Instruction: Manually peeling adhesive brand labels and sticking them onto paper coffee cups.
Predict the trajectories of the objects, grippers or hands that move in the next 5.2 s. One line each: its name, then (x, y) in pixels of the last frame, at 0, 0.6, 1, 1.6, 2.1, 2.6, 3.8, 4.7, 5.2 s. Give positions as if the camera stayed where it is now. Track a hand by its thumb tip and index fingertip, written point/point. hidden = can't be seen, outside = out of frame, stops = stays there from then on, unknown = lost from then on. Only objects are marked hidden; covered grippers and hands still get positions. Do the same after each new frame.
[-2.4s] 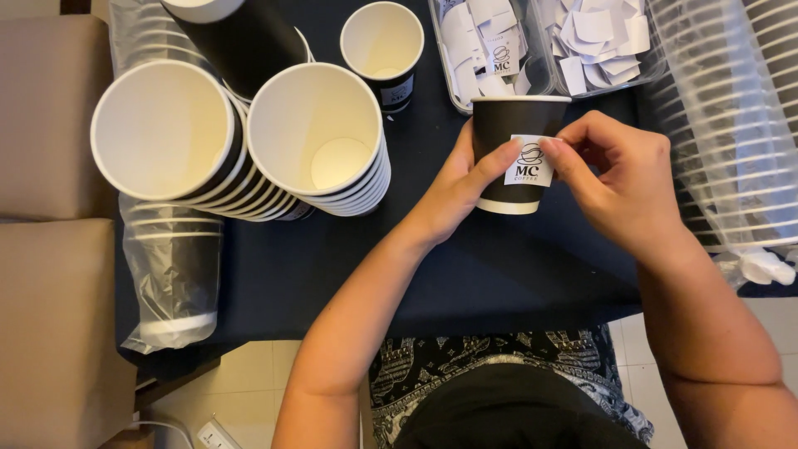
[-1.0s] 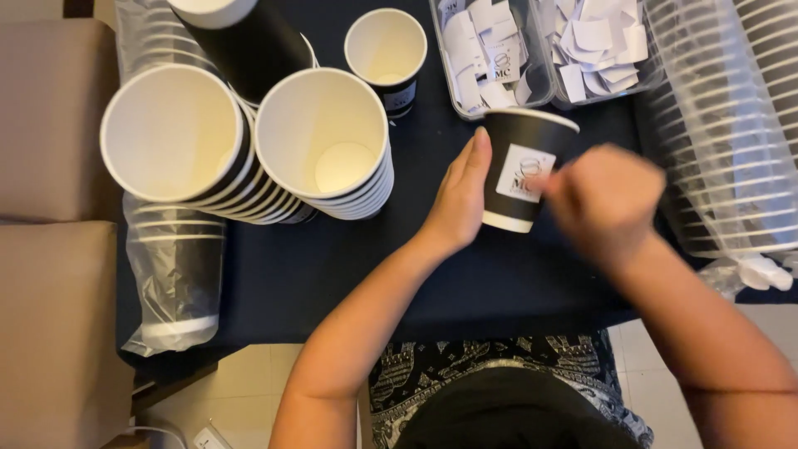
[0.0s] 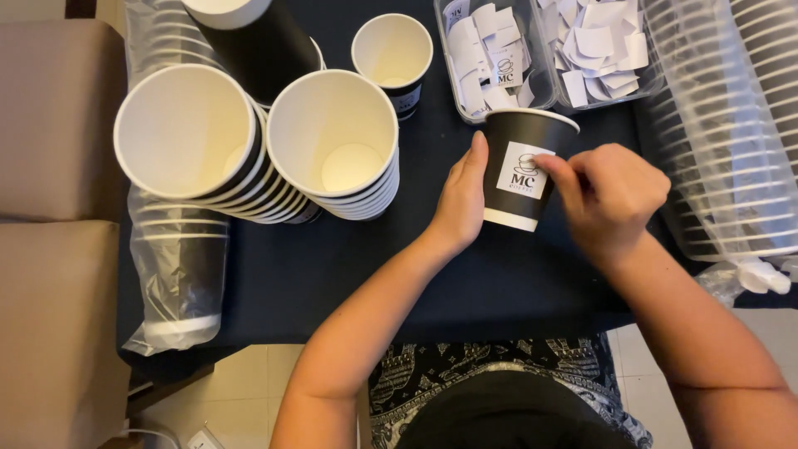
black paper cup: (524, 168) (518, 155) (412, 4) (392, 51) stops
white MC Coffee label: (525, 171) (521, 180) (402, 40) hidden hidden hidden hidden hidden hidden
white MC Coffee label: hidden hidden hidden (506, 71) (507, 70) (518, 72) (503, 125) stops
left hand: (479, 137)/(509, 141) (457, 135)/(478, 101) (439, 126)/(481, 121) (453, 130)/(486, 124) (459, 131)/(490, 128) (496, 140)/(495, 112) (517, 148)/(501, 118) stops
right hand: (532, 168)/(571, 191) (512, 142)/(562, 80) (372, 24)/outside (504, 77)/(514, 54) (506, 74)/(520, 58) (527, 57)/(535, 56) (527, 151)/(530, 149) stops

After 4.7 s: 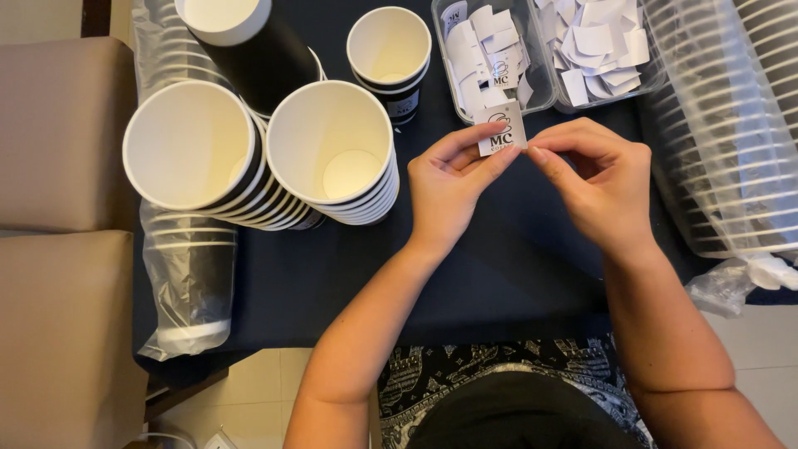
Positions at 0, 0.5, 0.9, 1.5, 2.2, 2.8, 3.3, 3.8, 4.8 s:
black paper cup: (244, 42) (244, 42) (244, 42) (244, 42) (244, 42) (244, 42) (244, 42) (244, 42) outside
white MC Coffee label: (501, 128) (501, 129) (501, 129) (500, 129) (502, 128) (508, 139) (519, 123) (566, 38) hidden
white label backing paper: hidden hidden hidden hidden hidden (541, 135) (591, 84) hidden hidden
left hand: (516, 151)/(498, 121) (518, 153)/(499, 122) (519, 153)/(499, 123) (519, 153)/(500, 125) (520, 151)/(502, 124) (481, 135)/(485, 135) (512, 157)/(494, 125) (490, 176)/(475, 132) (516, 170)/(525, 127)
right hand: (530, 149)/(530, 148) (529, 150)/(530, 149) (528, 150)/(531, 149) (525, 148)/(529, 149) (530, 145)/(530, 149) (572, 134)/(577, 133) (583, 107)/(575, 103) (586, 37)/(606, 43) outside

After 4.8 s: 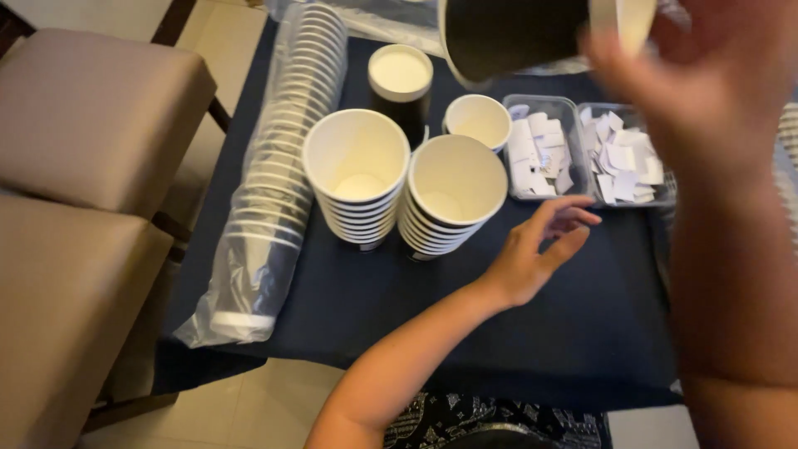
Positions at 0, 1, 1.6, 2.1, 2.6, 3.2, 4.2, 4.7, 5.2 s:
black paper cup: (536, 27) (564, 233) (558, 235) (565, 243) (568, 245) (568, 246) (563, 245) (576, 235) (525, 177)
white MC Coffee label: hidden (647, 240) (619, 252) (588, 251) (586, 252) (581, 251) (576, 256) (580, 263) hidden
left hand: (584, 234)/(591, 204) (589, 265)/(573, 215) (560, 211)/(556, 199) (570, 219)/(562, 208) (583, 230)/(564, 214) (576, 221)/(568, 221) (547, 213)/(554, 202) (544, 212)/(555, 187) (520, 203)/(540, 193)
right hand: (589, 38)/outside (615, 283)/(636, 258) (646, 243)/(643, 248) (605, 240)/(608, 253) (602, 241)/(610, 254) (599, 236)/(614, 252) (572, 232)/(614, 278) (576, 235)/(630, 181) unknown

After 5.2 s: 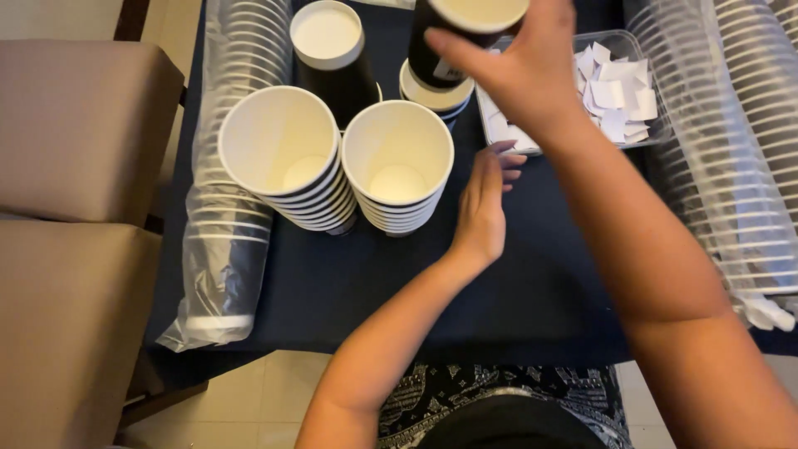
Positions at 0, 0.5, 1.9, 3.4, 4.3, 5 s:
black paper cup: (493, 132) (439, 79) stops
white MC Coffee label: hidden hidden hidden (545, 93) (555, 63) (560, 78)
left hand: (488, 161)/(513, 147) (533, 191)/(542, 172) (533, 186)/(551, 176) (526, 174)/(542, 164) (535, 170)/(537, 142) (537, 169)/(541, 138)

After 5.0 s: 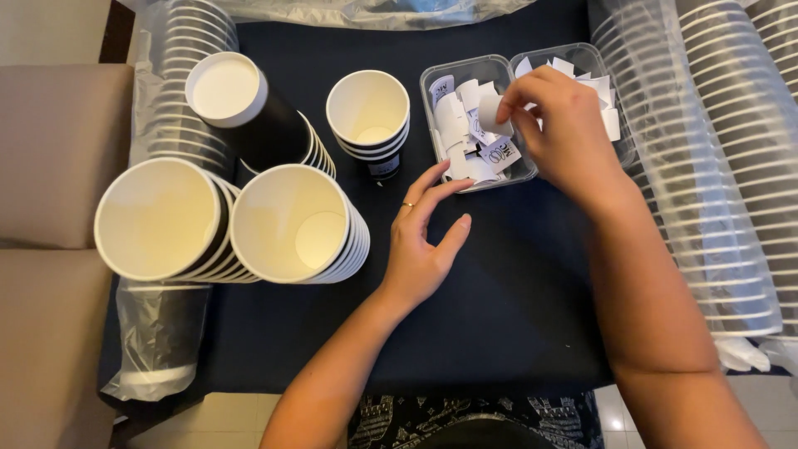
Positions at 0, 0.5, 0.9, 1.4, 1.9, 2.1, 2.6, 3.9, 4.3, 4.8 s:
white MC Coffee label: (494, 115) (469, 203) (468, 197) (460, 202) (463, 201) (464, 201) (464, 202) (465, 204) (465, 203) (471, 202)
left hand: (466, 217)/(468, 185) (476, 219)/(463, 218) (459, 211)/(465, 206) (481, 224)/(472, 211) (482, 222)/(473, 212) (480, 223)/(475, 215) (480, 224)/(475, 214) (481, 228)/(476, 216) stops
right hand: (520, 116)/(500, 123) (481, 202)/(462, 178) (489, 216)/(489, 195) (488, 222)/(489, 217) (493, 222)/(492, 221) stops

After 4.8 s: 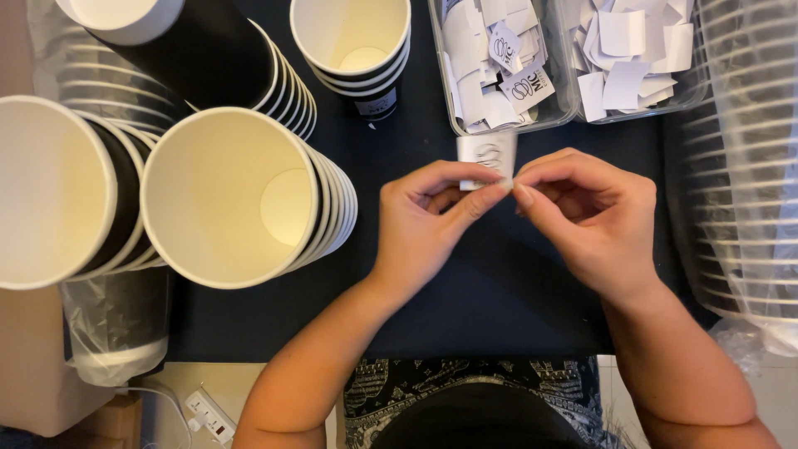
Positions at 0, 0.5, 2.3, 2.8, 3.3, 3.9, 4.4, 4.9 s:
black paper cup: (173, 31) (173, 31) hidden outside (490, 181) (504, 174) (514, 169) (515, 191)
white MC Coffee label: (486, 160) (487, 161) hidden hidden (574, 362) (664, 268) (614, 233) (528, 227)
left hand: (503, 196)/(496, 176) (449, 167)/(459, 161) (455, 183)/(449, 139) (482, 217)/(483, 128) (459, 244)/(505, 158) (458, 219)/(479, 151) (468, 175)/(496, 130) (476, 195)/(490, 130)
right hand: (516, 189)/(516, 188) (573, 146)/(572, 153) unknown

